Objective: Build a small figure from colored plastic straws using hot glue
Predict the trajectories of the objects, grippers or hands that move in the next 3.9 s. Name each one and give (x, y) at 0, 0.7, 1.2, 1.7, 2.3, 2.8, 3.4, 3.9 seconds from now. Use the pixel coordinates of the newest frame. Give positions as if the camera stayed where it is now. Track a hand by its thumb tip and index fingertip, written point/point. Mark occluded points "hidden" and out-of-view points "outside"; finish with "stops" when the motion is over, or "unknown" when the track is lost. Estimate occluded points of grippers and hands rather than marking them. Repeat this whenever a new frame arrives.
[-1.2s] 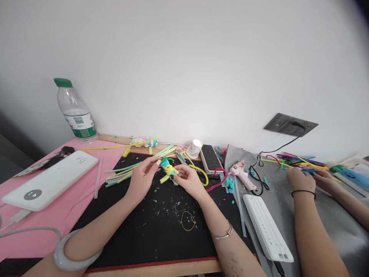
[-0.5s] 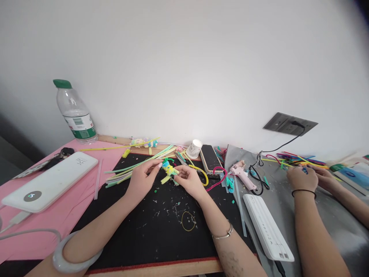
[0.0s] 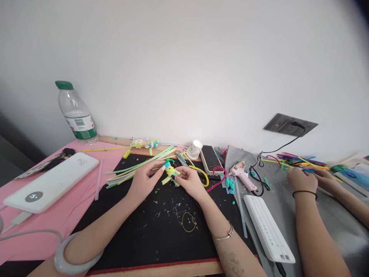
yellow, green and blue craft figure: (170, 171) (170, 171) (171, 171) (171, 168) (173, 169) (167, 164) (176, 179) (170, 181)
left hand: (165, 168)/(166, 163) (167, 169)/(166, 164) (167, 169)/(167, 163) (166, 167)/(166, 155) (174, 174)/(174, 166) (167, 166)/(168, 165) (171, 182)/(173, 179) (150, 166)/(155, 162)
right hand: (173, 178)/(173, 173) (173, 178)/(173, 173) (172, 179)/(173, 173) (174, 176)/(175, 171) (174, 175)/(178, 172) (183, 166)/(180, 167) (194, 163)/(190, 170) (194, 163)/(190, 170)

